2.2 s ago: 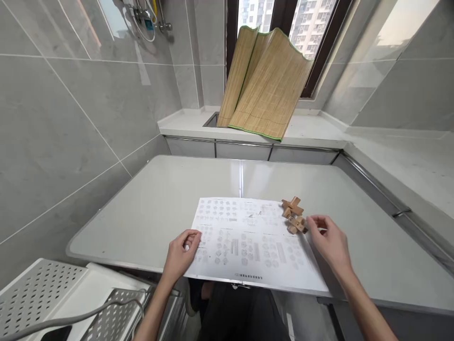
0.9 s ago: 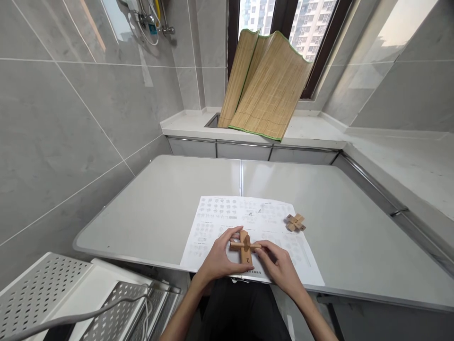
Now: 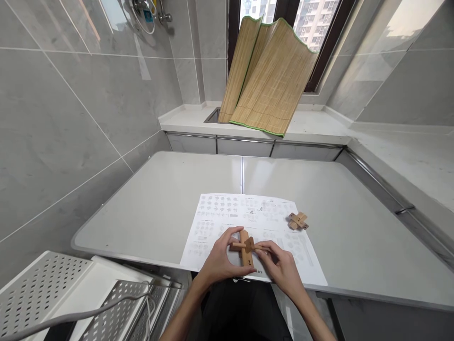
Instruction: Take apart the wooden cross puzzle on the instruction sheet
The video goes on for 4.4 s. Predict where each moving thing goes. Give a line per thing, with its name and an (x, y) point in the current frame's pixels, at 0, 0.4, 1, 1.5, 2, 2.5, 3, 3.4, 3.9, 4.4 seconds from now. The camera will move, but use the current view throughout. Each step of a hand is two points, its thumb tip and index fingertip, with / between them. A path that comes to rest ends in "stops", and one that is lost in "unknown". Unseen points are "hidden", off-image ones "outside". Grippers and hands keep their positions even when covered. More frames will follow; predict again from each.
flat wooden puzzle piece with side notch: (248, 244) (239, 247) (245, 253) (247, 253) (240, 255) (244, 238) (218, 225) (216, 220) (211, 226) (211, 226)
flat notched wooden puzzle slat: (245, 246) (246, 248) (249, 252) (248, 252) (247, 253) (255, 242) (259, 237) (259, 238) (257, 244) (248, 255)
flat slotted wooden puzzle piece: (246, 251) (244, 250) (250, 254) (249, 255) (251, 256) (255, 242) (261, 238) (259, 240) (258, 245) (249, 257)
left hand: (255, 273)/(245, 230) (255, 273)/(245, 232) (257, 280)/(250, 235) (258, 284)/(251, 234) (259, 287)/(253, 234) (256, 269)/(255, 264) (221, 219)/(221, 216) (222, 217)/(213, 226) (248, 233)/(248, 243) (240, 243)/(237, 250)
right hand: (258, 250)/(254, 249) (260, 249)/(256, 256) (261, 249)/(265, 264) (260, 250)/(265, 265) (258, 251)/(264, 269) (265, 245)/(267, 260) (271, 241)/(271, 255) (270, 242)/(271, 256) (269, 246)/(272, 261) (260, 257)/(246, 247)

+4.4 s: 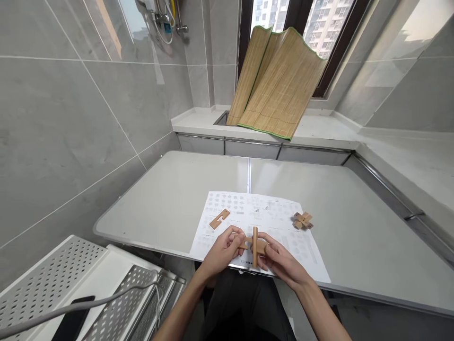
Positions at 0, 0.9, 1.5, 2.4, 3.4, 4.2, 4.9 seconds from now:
flat notched wooden puzzle slat: (254, 244) (241, 245) (246, 243) (232, 229) (225, 210) (227, 203) (223, 203)
flat slotted wooden puzzle piece: (255, 246) (255, 247) (261, 248) (243, 239) (229, 212) (229, 208) (224, 209)
left hand: (246, 233)/(244, 240) (232, 235)/(231, 246) (238, 234)/(235, 243) (229, 231)/(225, 238) (225, 216)/(225, 204) (228, 215)/(228, 201) (216, 227)/(207, 211)
right hand: (265, 246)/(252, 239) (254, 239)/(249, 236) (259, 239)/(254, 236) (243, 232)/(248, 226) (298, 247)/(295, 245) (297, 248)/(294, 247) (299, 251)/(295, 250)

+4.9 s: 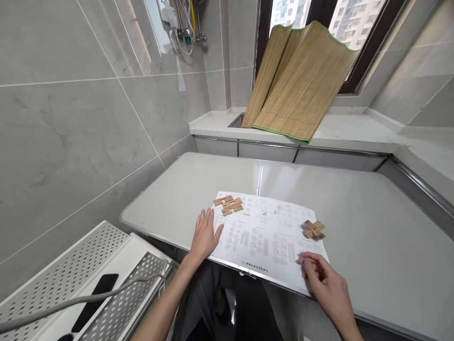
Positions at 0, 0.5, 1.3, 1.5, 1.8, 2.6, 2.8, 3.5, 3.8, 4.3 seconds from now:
chunky wooden burr puzzle: (313, 230) (313, 230) (313, 230) (313, 230) (313, 230) (294, 229) (261, 246) (247, 270) (247, 262) (237, 211)
left hand: (222, 225)/(214, 210) (220, 225)/(215, 212) (218, 223)/(215, 212) (218, 223)/(215, 212) (217, 223)/(214, 213) (219, 229)/(221, 221) (241, 254)/(254, 234) (253, 292)/(249, 253) (255, 278)/(252, 250) (238, 228)/(232, 212)
right hand: (304, 260)/(302, 259) (301, 259)/(300, 259) (300, 256)/(297, 253) (299, 254)/(297, 253) (298, 253)/(298, 252) (297, 237)/(300, 250) (268, 252)/(269, 277) (257, 274)/(253, 269) (257, 263)/(255, 259) (247, 211)/(246, 210)

